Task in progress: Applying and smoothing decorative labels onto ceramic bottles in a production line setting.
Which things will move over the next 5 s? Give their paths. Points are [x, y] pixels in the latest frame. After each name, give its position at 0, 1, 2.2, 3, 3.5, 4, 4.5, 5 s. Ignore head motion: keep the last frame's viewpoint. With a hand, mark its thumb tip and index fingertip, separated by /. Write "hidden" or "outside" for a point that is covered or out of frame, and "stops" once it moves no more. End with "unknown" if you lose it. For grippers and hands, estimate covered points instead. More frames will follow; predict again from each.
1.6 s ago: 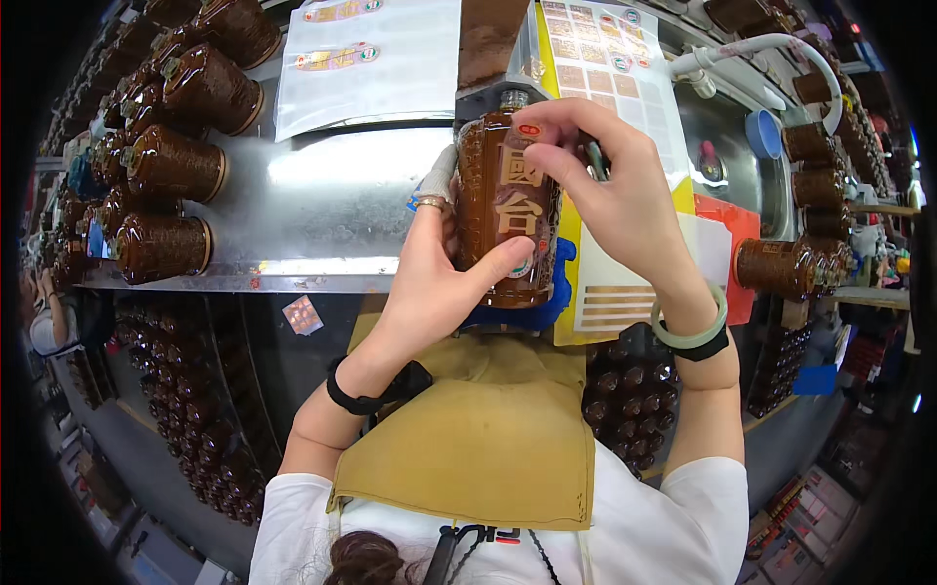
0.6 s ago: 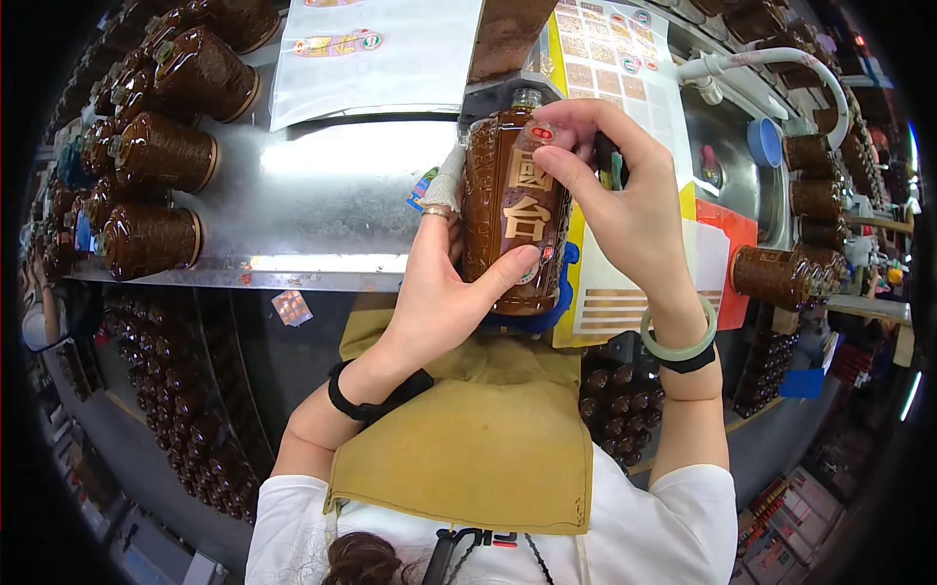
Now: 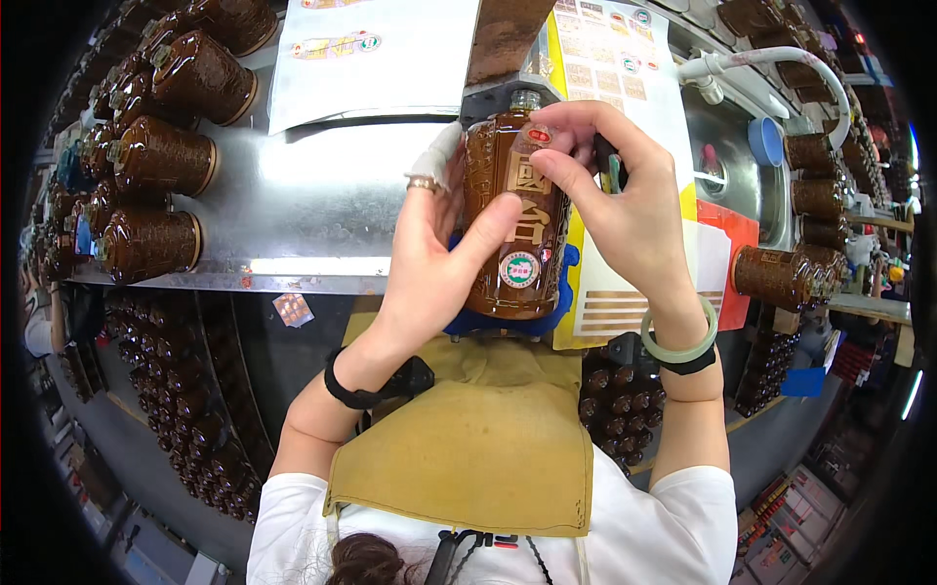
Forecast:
black and green squeegee: [611, 170] [609, 190] [611, 142] [609, 158] [600, 141] [507, 189] [604, 154] [595, 172]
left hand: [517, 204]/[469, 128] [515, 163]/[484, 110] [536, 185]/[466, 105] [540, 218]/[472, 126] [505, 197]/[454, 130] [444, 159]/[444, 129] [449, 156]/[456, 131] [515, 144]/[494, 111]
right hand: [545, 161]/[545, 126] [541, 177]/[559, 131] [608, 144]/[613, 85] [566, 153]/[570, 109] [584, 147]/[597, 90] [556, 249]/[534, 214] [607, 169]/[603, 127] [540, 158]/[577, 144]

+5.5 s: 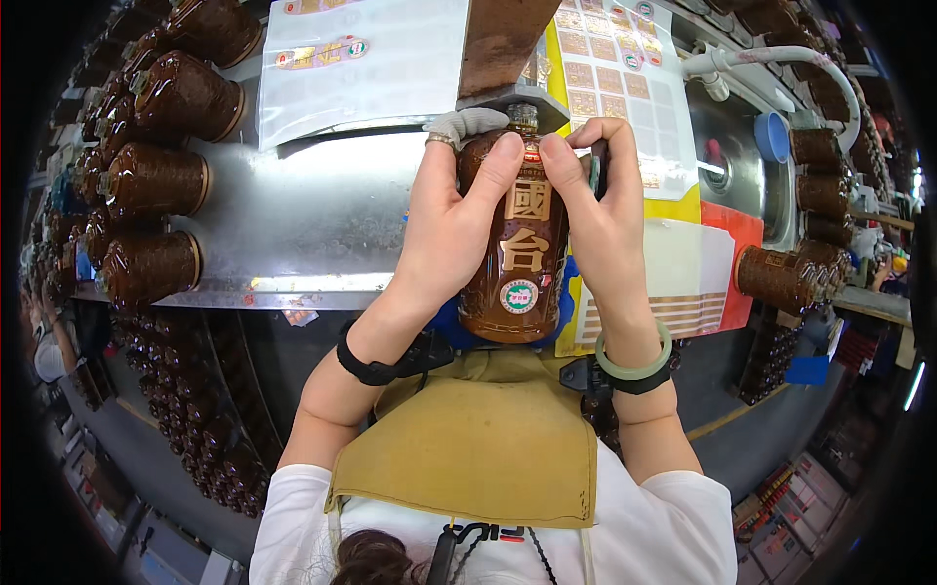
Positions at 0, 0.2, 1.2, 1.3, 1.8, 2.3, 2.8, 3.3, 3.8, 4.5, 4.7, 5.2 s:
gold-character decal label: [526, 225] [524, 224] [525, 223] [525, 224] [526, 225] [522, 226] [523, 224] [518, 220] stops
black and green squeegee: [596, 171] [597, 165] [600, 185] [598, 184] [604, 188] [609, 192] [605, 209] [593, 236] [600, 233] [598, 241] [595, 218] [556, 272]
left hand: [511, 140]/[506, 127] [514, 132]/[505, 124] [515, 136]/[498, 104] [512, 137]/[496, 102] [518, 227]/[503, 161] [532, 234]/[524, 146] [510, 350]/[532, 231] [492, 220]/[449, 137] [490, 218]/[449, 138] [544, 261]/[461, 141] [513, 242]/[449, 145] [407, 203]/[480, 179]
right hand: [544, 144]/[574, 148] [546, 138]/[573, 148] [545, 168]/[575, 159] [546, 167]/[575, 158] [569, 157]/[572, 153] [579, 157]/[574, 155] [615, 156]/[575, 160] [529, 226]/[558, 212] [543, 228]/[565, 203] [580, 236]/[563, 213] [606, 214]/[611, 176] [566, 313]/[555, 297]

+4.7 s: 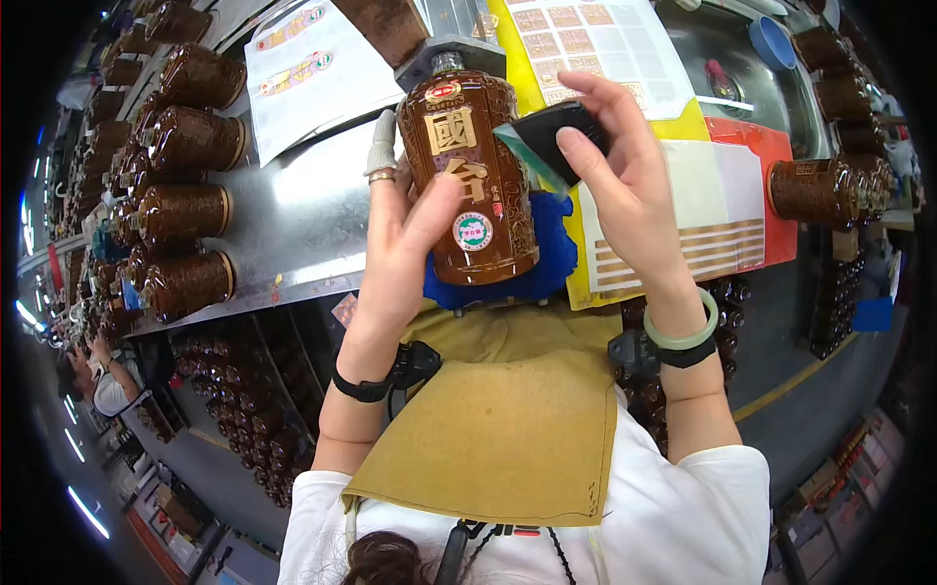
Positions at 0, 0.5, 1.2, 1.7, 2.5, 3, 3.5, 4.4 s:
black and green squeegee: [550, 142] [515, 205] [460, 302] [564, 73] [590, 115] [584, 106] [539, 74] [462, 31]
left hand: [463, 183]/[402, 116] [348, 170]/[438, 138] [323, 201]/[403, 135] [507, 301]/[485, 200] [472, 265]/[478, 150] [475, 194]/[464, 98] [286, 175]/[352, 98] [285, 200]/[368, 108]
right hand: [560, 133]/[556, 94] [531, 245]/[501, 225] [497, 307]/[469, 295] [568, 75]/[572, 36] [598, 108]/[614, 70] [594, 90]/[602, 54] [454, 231]/[420, 214] [451, 32]/[443, 14]

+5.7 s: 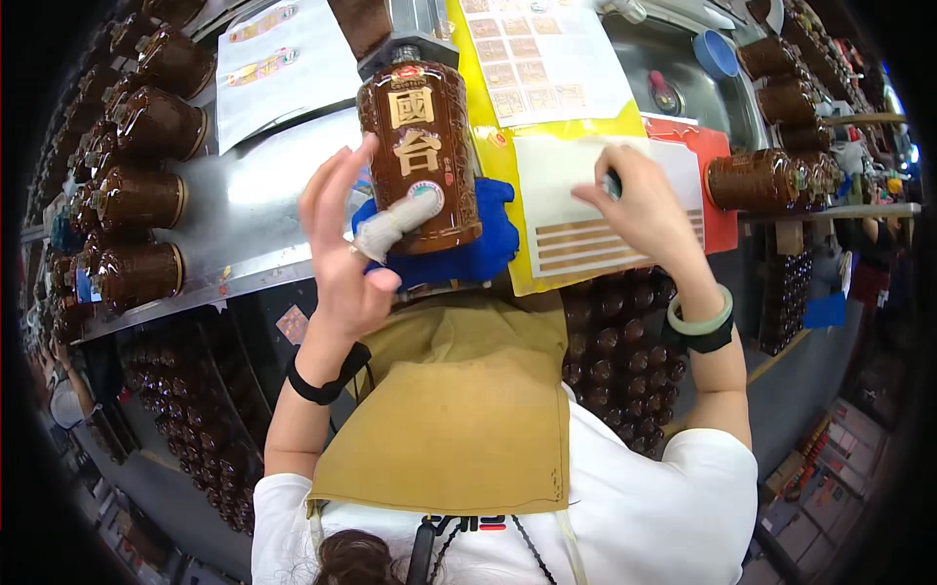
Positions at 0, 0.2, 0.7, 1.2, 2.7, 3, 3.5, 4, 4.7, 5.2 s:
black and green squeegee: [612, 183] [602, 216] [619, 211] [620, 218] [540, 254] [542, 248] [538, 243] stops
thin gold strip decal: [593, 224] [593, 224] [582, 228] [589, 228] [394, 258] [396, 249] stops
left hand: [415, 286]/[418, 193] [319, 250]/[342, 153] [296, 257]/[342, 171] [294, 259]/[336, 172] [373, 270]/[383, 220] [386, 254]/[384, 226] [394, 254]/[378, 239] [398, 253]/[383, 229] stops
right hand: [579, 189]/[608, 178] [583, 221]/[602, 206] [593, 215]/[604, 201] [603, 219]/[608, 209] [482, 246]/[472, 227] [485, 240]/[496, 232] [479, 239]/[500, 236] stops

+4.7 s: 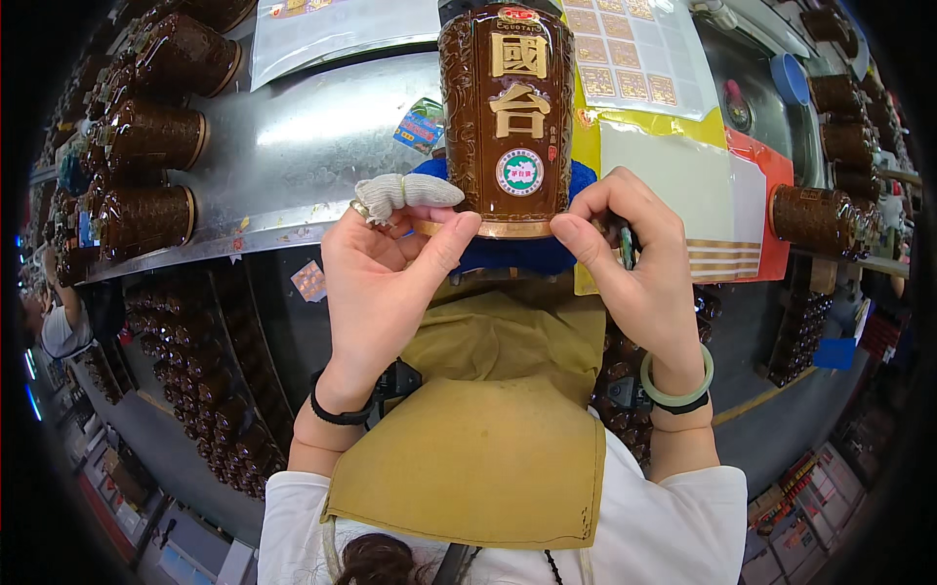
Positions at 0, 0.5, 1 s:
black and green squeegee: [625, 244] [624, 244] [626, 222]
right hand: [557, 226]/[579, 226] [558, 225]/[580, 225] [573, 213]/[595, 202]

